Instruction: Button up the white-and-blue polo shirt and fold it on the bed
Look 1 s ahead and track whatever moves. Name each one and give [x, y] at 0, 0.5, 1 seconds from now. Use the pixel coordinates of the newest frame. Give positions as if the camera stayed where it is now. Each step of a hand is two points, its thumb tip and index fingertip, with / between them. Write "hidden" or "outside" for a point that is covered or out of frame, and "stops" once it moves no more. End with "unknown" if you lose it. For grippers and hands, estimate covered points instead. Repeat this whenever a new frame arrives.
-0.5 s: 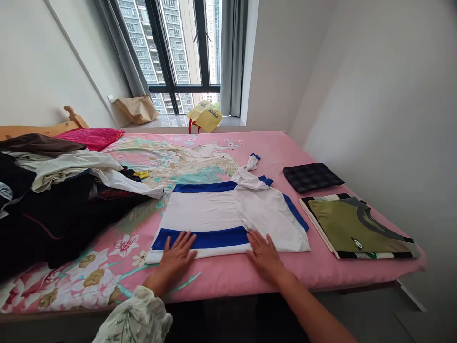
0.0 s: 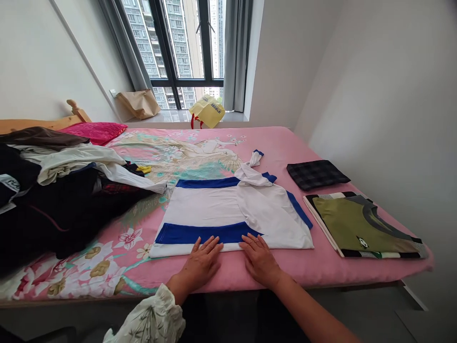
left hand: [212, 258]/[222, 245] [205, 252]/[213, 240] [180, 239]/[174, 225]
right hand: [249, 255]/[240, 244] [249, 246]/[241, 239] [249, 245]/[243, 236]

